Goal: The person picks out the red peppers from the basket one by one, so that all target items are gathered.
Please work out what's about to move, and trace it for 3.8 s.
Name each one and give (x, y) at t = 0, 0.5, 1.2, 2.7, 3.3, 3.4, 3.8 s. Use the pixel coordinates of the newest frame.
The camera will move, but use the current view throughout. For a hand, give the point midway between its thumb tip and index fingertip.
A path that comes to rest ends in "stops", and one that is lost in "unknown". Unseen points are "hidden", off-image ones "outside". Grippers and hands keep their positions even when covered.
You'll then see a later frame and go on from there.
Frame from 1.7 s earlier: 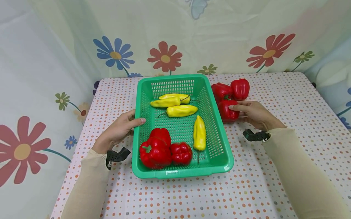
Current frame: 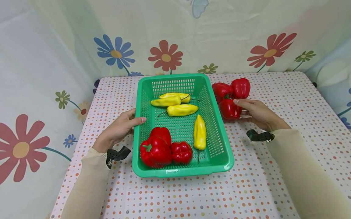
red bell pepper: (156, 153) (156, 153) (156, 153) (154, 152) (156, 149) (158, 148) (173, 136)
right hand: (241, 101) (243, 98) (226, 86) (159, 147) (161, 144) (163, 142) (181, 127)

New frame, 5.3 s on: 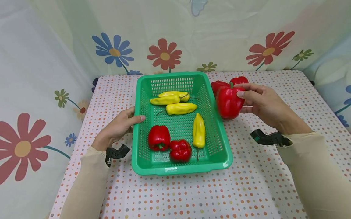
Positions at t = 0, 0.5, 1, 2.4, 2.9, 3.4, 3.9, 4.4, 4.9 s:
red bell pepper: (230, 102) (243, 97) (251, 97) (250, 106) stops
right hand: (244, 92) (256, 86) (261, 88) (259, 97) stops

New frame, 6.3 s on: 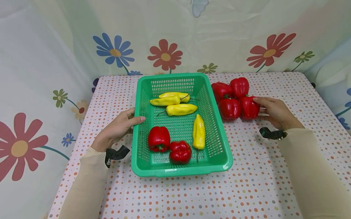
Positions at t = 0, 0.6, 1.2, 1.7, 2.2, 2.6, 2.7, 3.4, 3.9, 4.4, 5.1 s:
red bell pepper: (180, 152) (180, 152) (180, 152) (180, 152) (180, 151) (181, 151) (181, 151) (182, 146) (189, 139) (199, 134) (212, 130)
right hand: (261, 97) (264, 82) (196, 121) (186, 145) (181, 144) (183, 144) (183, 144) (184, 142) (193, 133) (204, 127) (220, 123)

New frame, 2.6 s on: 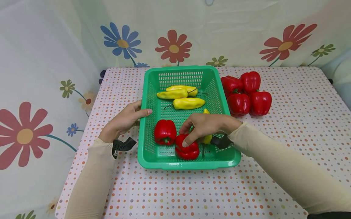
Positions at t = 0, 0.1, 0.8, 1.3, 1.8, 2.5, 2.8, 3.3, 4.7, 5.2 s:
red bell pepper: (187, 147) (187, 147) (188, 141) (196, 135) (207, 130) (220, 126) (230, 123) (248, 120) (245, 128) (245, 128)
right hand: (189, 140) (189, 139) (191, 138) (201, 129) (213, 123) (229, 120) (241, 116) (262, 114) (257, 121) (256, 121)

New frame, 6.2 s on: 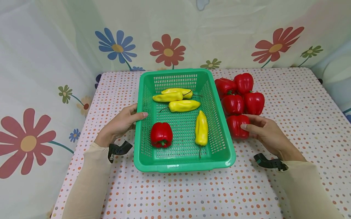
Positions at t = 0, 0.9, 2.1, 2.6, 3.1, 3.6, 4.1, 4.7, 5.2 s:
right hand: (249, 120) (251, 120) (252, 121) (252, 121) (253, 119) (251, 99) (188, 109) (167, 126) (164, 132)

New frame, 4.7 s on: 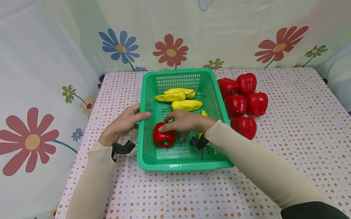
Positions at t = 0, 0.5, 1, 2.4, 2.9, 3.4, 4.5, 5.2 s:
red bell pepper: (164, 135) (164, 136) (164, 137) (162, 146) (178, 140) (177, 140) (200, 127) (211, 124)
right hand: (170, 126) (167, 132) (166, 132) (199, 117) (183, 133) (182, 135) (207, 122) (220, 119)

